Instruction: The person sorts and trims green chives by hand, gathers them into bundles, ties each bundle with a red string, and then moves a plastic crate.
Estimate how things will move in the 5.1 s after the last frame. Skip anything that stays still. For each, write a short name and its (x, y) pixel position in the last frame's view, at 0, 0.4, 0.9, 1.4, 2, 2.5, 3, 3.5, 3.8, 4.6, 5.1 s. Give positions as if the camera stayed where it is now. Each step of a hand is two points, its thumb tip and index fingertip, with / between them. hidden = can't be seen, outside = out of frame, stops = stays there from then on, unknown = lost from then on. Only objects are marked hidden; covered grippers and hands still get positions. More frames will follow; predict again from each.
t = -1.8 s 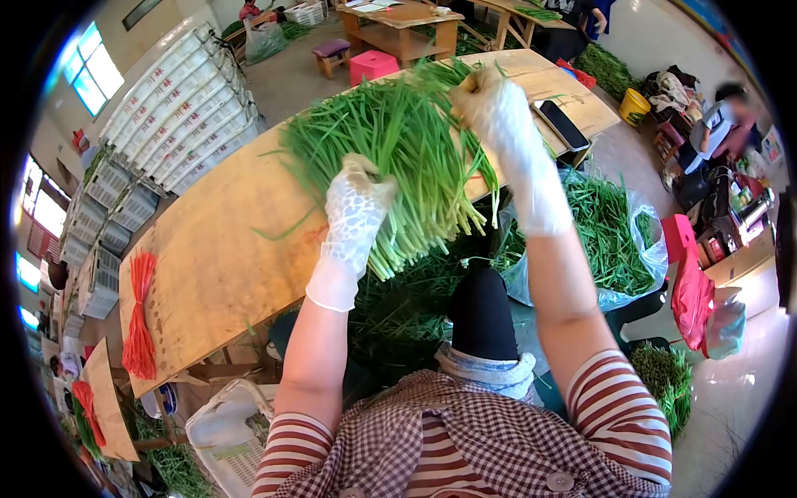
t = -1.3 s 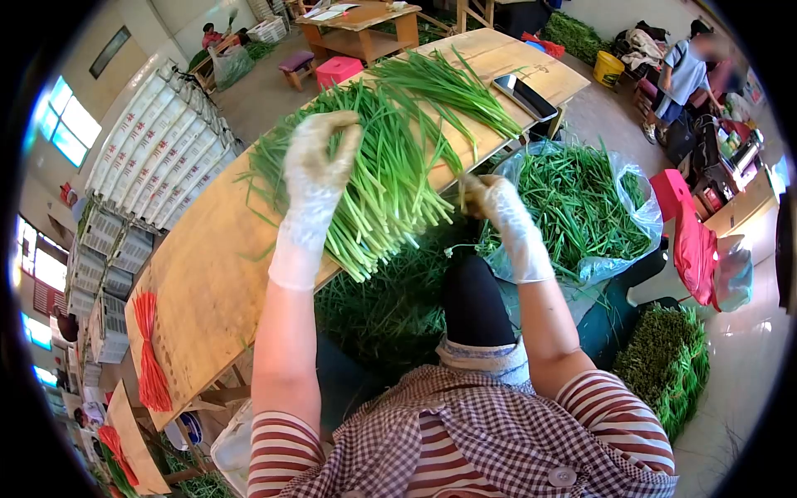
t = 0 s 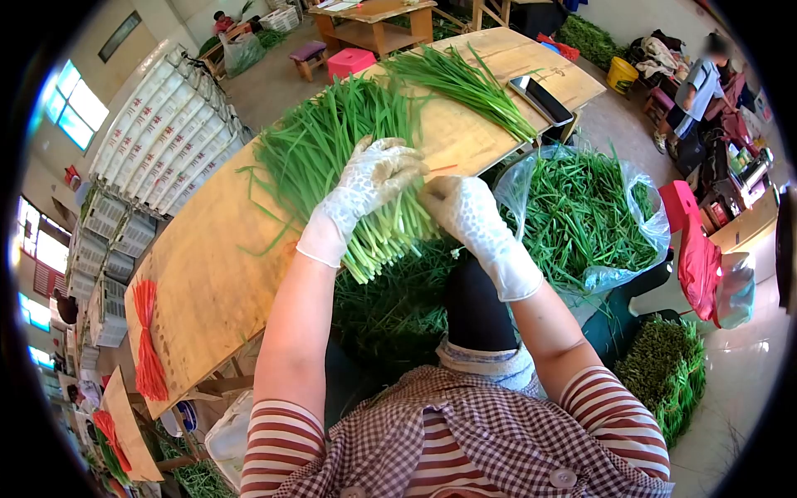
large bundle of green chives: (355, 168) (351, 166) (322, 180) (308, 186) (313, 225) (313, 225) (295, 191) (309, 183) stops
red tie string: (442, 168) (442, 168) (442, 168) (442, 168) (341, 230) (271, 278) (326, 187) (320, 179) stops
left hand: (416, 178)/(421, 171) (412, 189)/(411, 180) (390, 178)/(385, 144) (356, 204)/(356, 194) (334, 186)/(342, 163) (274, 278)/(267, 279) (324, 193)/(314, 185) (316, 189)/(312, 180) (317, 189)/(312, 174) (316, 189)/(297, 174) (327, 199)/(302, 174)
right hand: (424, 198)/(434, 195) (452, 160)/(453, 150) (286, 125)/(272, 116) (232, 58)/(232, 65) (436, 182)/(434, 178) (420, 173)/(416, 174) (325, 182)/(324, 179) (329, 190)/(330, 172) (326, 188)/(327, 169) (324, 183)/(321, 161) (333, 181)/(329, 175)

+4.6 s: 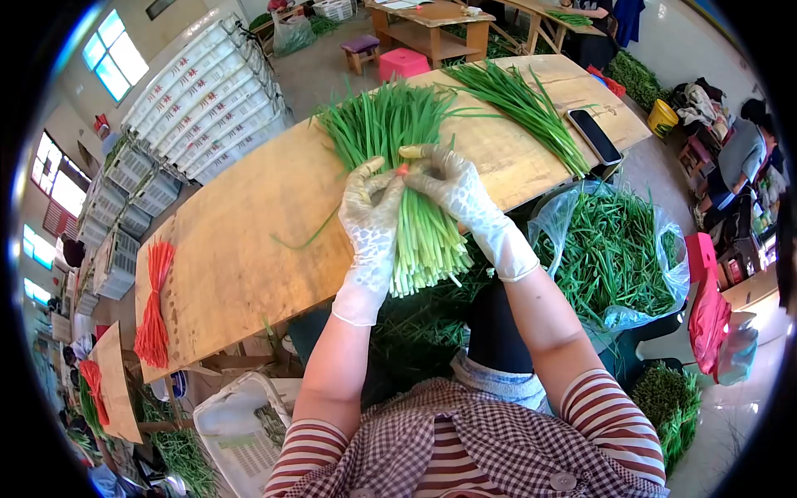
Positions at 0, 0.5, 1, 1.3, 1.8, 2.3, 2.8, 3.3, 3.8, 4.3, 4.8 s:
large bundle of green chives: (401, 177) (401, 172) (401, 179) (387, 256) (164, 285) (133, 284) (181, 303) (274, 275) (260, 260) (243, 270) (274, 308)
red tie string: (402, 171) (406, 175) (419, 184) (394, 261) (199, 346) (164, 337) (184, 321) (252, 297) (238, 281) (234, 285) (280, 310)
left hand: (399, 182)/(380, 162) (410, 195)/(388, 163) (377, 201)/(356, 181) (365, 301)/(378, 278) (189, 318)/(171, 262) (125, 289)/(128, 237) (161, 342)/(157, 229) (285, 346)/(248, 298) (252, 320)/(227, 261) (252, 318)/(244, 292) (253, 346)/(271, 319)
right hand: (410, 178)/(407, 155) (422, 177)/(415, 170) (501, 167)/(486, 175) (463, 249)/(428, 259) (207, 327)/(198, 274) (143, 331)/(131, 276) (218, 282)/(216, 257) (278, 293)/(290, 285) (276, 274)/(276, 262) (256, 272)/(266, 262) (328, 325)/(313, 316)

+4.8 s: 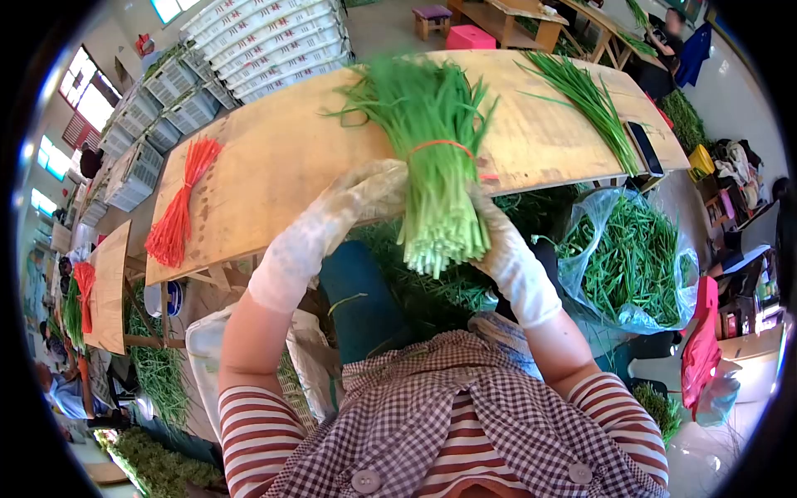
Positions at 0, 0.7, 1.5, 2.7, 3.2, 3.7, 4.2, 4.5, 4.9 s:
large bundle of green chives: (433, 143) (462, 120) (438, 6) (449, 87) (454, 124) (453, 138) (483, 150) (522, 187) (512, 221)
red tie string: (442, 144) (468, 156) (435, 103) (416, 102) (409, 127) (402, 153) (431, 175) (455, 243) hidden
left hand: (391, 178)/(400, 168) (479, 163)/(458, 119) (450, 30)/outside (410, 162)/(388, 94) (394, 180)/(378, 124) (395, 177)/(385, 153) (420, 186)/(397, 119) (466, 284)/(444, 212) (437, 312)/(427, 229)
right hand: (473, 182)/(437, 183) (451, 187)/(475, 121) (421, 63)/outside (446, 96)/(434, 109) (397, 86)/(389, 111) (410, 224)/(414, 223) (488, 236)/(481, 227) (461, 251)/(445, 220) (501, 263)/(485, 245)

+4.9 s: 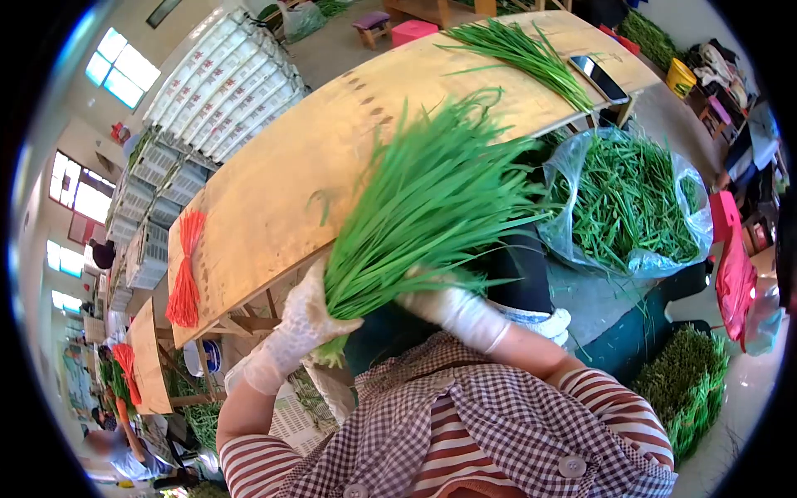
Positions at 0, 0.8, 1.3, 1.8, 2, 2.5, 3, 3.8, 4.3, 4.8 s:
large bundle of green chives: (408, 224) (400, 255) (560, 133) (733, 318) (699, 461) outside hidden hidden hidden hidden
red tie string: hidden hidden (545, 212) (715, 322) (693, 455) outside hidden hidden hidden hidden
left hand: (359, 321)/(332, 255) (364, 327)/(337, 288) (549, 222)/(527, 161) (674, 239)/(690, 199) (658, 272)/(672, 248) (653, 278)/(664, 266) (631, 286)/(642, 267) (337, 374)/(320, 369) (390, 429)/(360, 429) (366, 418)/(346, 416)
right hand: (418, 264)/(401, 251) (471, 265)/(468, 244) (577, 266)/(573, 229) (713, 330)/(718, 316) (689, 462)/(691, 454) outside (602, 469)/(613, 466) (557, 254)/(557, 236) (528, 282)/(525, 263) (391, 346)/(372, 337)

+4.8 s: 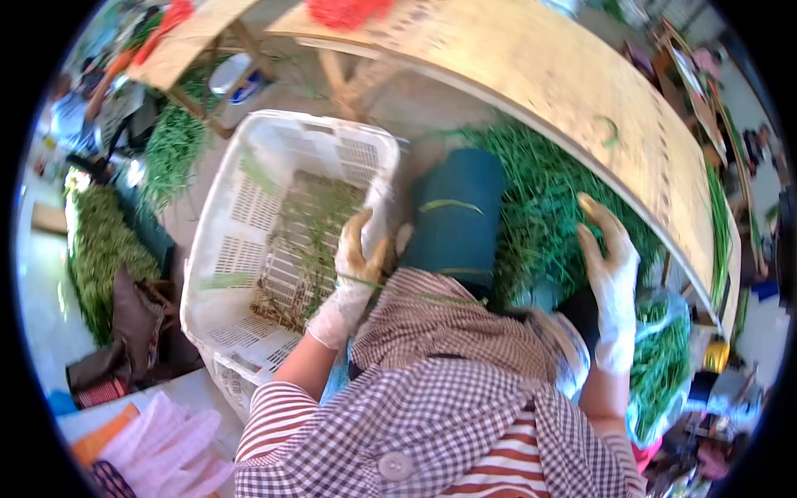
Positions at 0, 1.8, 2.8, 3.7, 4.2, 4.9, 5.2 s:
dark teal mat: (455, 222) (606, 406) (663, 405) stops
blue and white cloth: (560, 349) (607, 410) (649, 427) stops
stool with blue cushion: hidden (609, 440) (549, 386) (565, 337) (555, 317) (548, 312) (547, 313)
left hand: (384, 244)/(369, 218) (610, 437)/(610, 434) (567, 385)/(565, 374) (525, 351)/(519, 341) (537, 318)/(524, 309) (525, 308)/(522, 297) (526, 309)/(526, 303)
right hand: (585, 233)/(589, 207) (614, 446)/(617, 443) (624, 428)/(634, 425) (574, 358)/(573, 354) (577, 313)/(584, 311) (591, 308)/(589, 299) (575, 322)/(571, 318)

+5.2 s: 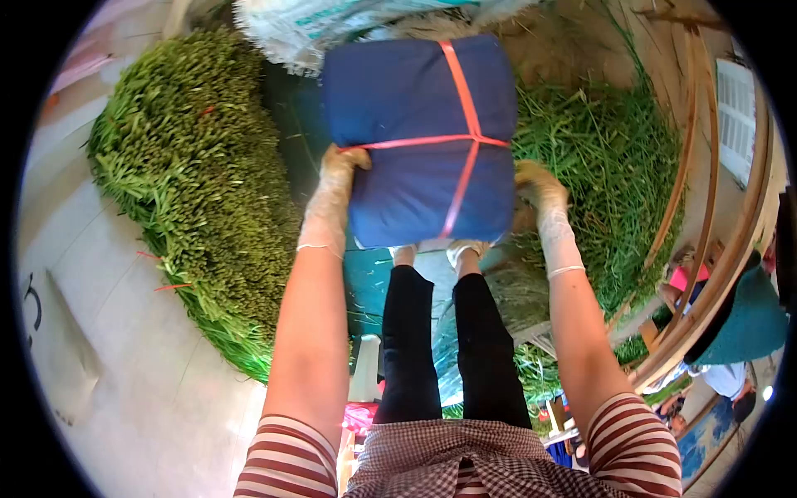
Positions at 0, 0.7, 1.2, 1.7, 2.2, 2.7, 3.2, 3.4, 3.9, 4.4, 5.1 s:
stool with blue cushion: (421, 141) (318, 362) (318, 312) (329, 262) (322, 200) (241, 304) (241, 304) (241, 304) (241, 304) (241, 304) hidden
white woven sack: (342, 22) (342, 22) (342, 22) (559, 23) (518, 54) (525, 35) hidden hidden hidden hidden hidden
left hand: (366, 162)/(362, 149) (315, 389)/(326, 370) (318, 384)/(326, 370) (334, 358)/(328, 351) (309, 283)/(307, 267) (306, 310)/(287, 296) (331, 453)/(308, 427) outside unknown
right hand: (520, 168)/(504, 166) (424, 284)/(416, 267) (319, 183)/(298, 185) (543, 149)/(536, 126) (548, 161)/(557, 126) outside unknown

